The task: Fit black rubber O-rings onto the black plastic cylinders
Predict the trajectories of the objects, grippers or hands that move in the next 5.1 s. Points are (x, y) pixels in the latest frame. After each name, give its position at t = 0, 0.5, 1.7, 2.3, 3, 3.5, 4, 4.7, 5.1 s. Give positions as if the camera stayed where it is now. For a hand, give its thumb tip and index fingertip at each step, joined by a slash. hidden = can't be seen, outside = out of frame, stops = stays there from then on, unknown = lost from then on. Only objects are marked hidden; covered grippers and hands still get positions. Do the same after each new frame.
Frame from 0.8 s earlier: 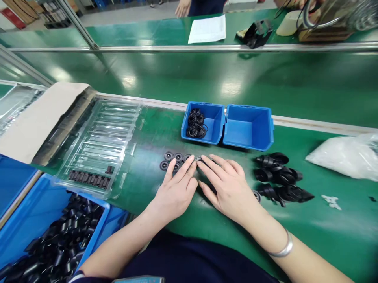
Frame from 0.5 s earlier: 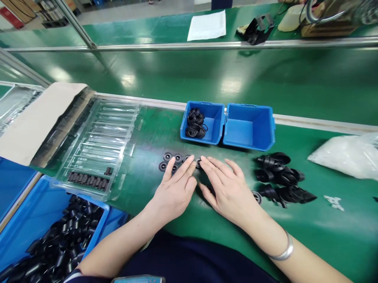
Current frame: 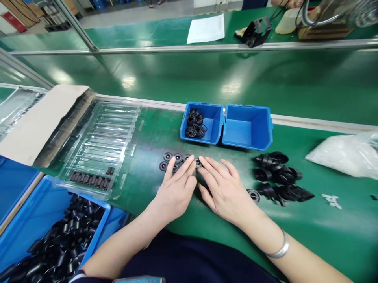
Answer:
black rubber O-ring: hidden (189, 195) (204, 195) hidden hidden hidden hidden hidden hidden
left hand: (191, 182)/(194, 183) (186, 196)/(192, 193) (193, 217)/(203, 210) (195, 216)/(206, 211) (198, 219)/(204, 217) (199, 219)/(208, 214) (201, 222)/(209, 215) (197, 222)/(205, 216) (197, 222)/(205, 215)
right hand: (201, 184)/(197, 168) (213, 199)/(209, 184) (207, 190)/(213, 200) (201, 187)/(202, 188) (213, 193)/(202, 186) (210, 185)/(199, 188) (209, 187)/(201, 187) stops

